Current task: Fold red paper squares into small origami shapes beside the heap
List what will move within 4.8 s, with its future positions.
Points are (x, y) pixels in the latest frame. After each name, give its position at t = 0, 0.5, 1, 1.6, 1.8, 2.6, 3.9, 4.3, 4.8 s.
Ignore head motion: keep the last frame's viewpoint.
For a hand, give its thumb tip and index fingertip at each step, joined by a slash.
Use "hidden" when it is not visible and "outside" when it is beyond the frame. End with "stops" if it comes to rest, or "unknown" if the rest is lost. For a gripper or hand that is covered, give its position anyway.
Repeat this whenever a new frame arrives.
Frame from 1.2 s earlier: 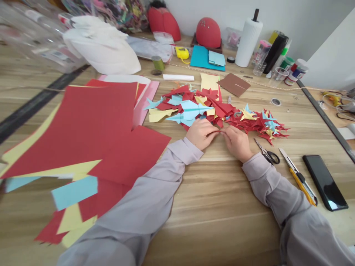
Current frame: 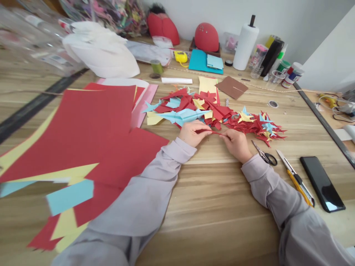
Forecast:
small red paper airplane: (215, 132) (214, 133) (214, 133) (214, 135) (214, 135) (208, 140) (214, 138) (215, 139) (217, 136)
left hand: (213, 131)/(212, 132) (211, 131)/(209, 132) (212, 132)/(210, 132) (217, 135)/(217, 135) (215, 136)/(216, 133) (210, 133)/(214, 128) (216, 144)/(216, 134) (216, 143)/(217, 138) (215, 143)/(215, 141)
right hand: (221, 135)/(220, 138) (219, 138)/(217, 135) (219, 137)/(218, 136) (220, 137)/(217, 138) (220, 137)/(218, 138) (216, 140)/(217, 144) (220, 133)/(216, 132) (216, 138)/(215, 133) (215, 140)/(215, 132)

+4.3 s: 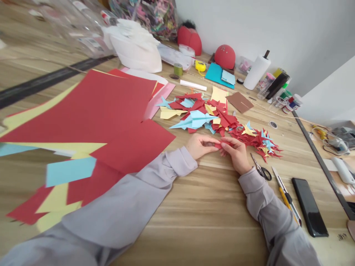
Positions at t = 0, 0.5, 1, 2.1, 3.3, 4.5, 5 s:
small red paper airplane: (220, 145) (222, 142) (221, 142) (221, 142) (221, 143) (218, 136) (221, 140)
left hand: (221, 149)/(221, 144) (219, 148)/(219, 146) (219, 145)/(217, 145) (218, 143)/(212, 135) (220, 146)/(217, 137) (214, 138)/(214, 136) (220, 146)/(217, 148)

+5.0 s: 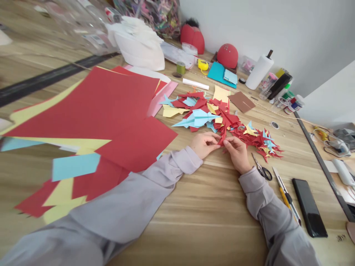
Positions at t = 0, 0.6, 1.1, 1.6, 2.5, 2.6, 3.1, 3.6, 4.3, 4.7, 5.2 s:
small red paper airplane: (222, 139) (223, 147) (221, 146) (219, 139) stops
left hand: (221, 145)/(219, 147) (222, 143)/(226, 138) (219, 140)/(222, 138) (219, 141)/(221, 134) (218, 142)/(218, 134) stops
right hand: (224, 141)/(223, 142) (223, 143)/(220, 144) (224, 142)/(223, 137) (222, 143)/(221, 136) (219, 146)/(217, 144) (219, 146)/(218, 144) (220, 141)/(221, 145) stops

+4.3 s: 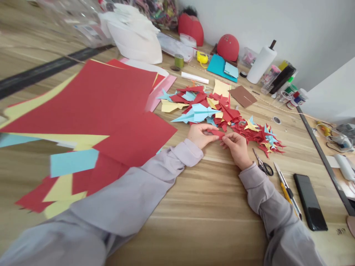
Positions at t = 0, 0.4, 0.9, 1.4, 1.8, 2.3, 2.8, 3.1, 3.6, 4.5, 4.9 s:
small red paper airplane: (217, 134) (217, 133) (217, 133) (217, 134) (217, 134) (218, 135) (218, 136) (220, 140) (219, 141) (218, 132) (218, 133)

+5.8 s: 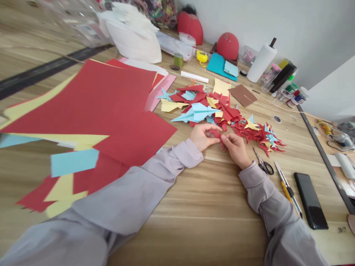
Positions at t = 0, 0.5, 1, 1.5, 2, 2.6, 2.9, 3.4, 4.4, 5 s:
small red paper airplane: (216, 134) (217, 134) (217, 134) (223, 134) (229, 135) (227, 131) (227, 131) (225, 132) (229, 133) (239, 134)
left hand: (223, 140)/(222, 131) (223, 138)/(221, 130) (222, 139)/(221, 129) (222, 136)/(222, 126) (224, 138)/(221, 133) (224, 136)/(221, 132) (224, 135)/(221, 133) (222, 133)/(220, 131) (226, 139)/(222, 133) (224, 133)/(220, 132)
right hand: (222, 136)/(223, 144) (222, 136)/(223, 142) (221, 137)/(223, 143) (229, 132)/(228, 141) (235, 129)/(234, 138) (231, 131)/(231, 142) (223, 135)/(226, 145) (223, 137)/(228, 143) (223, 138)/(225, 136) (234, 140)/(236, 138)

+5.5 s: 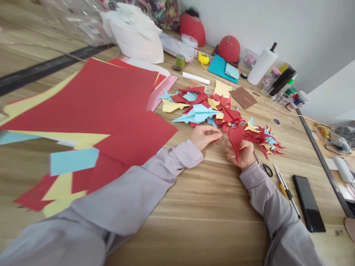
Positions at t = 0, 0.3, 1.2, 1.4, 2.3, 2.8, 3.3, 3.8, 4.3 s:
small red paper airplane: (236, 140) (230, 144) (221, 148) (221, 149) (224, 145) (228, 143) (229, 142) (235, 140) (235, 136)
right hand: (236, 147)/(237, 145) (232, 152)/(229, 147) (229, 154)/(218, 150) (229, 155)/(223, 152) (230, 152)/(226, 148) (232, 150)/(226, 145) (233, 149)/(230, 146) (236, 147)/(237, 146) (230, 142)/(233, 138)

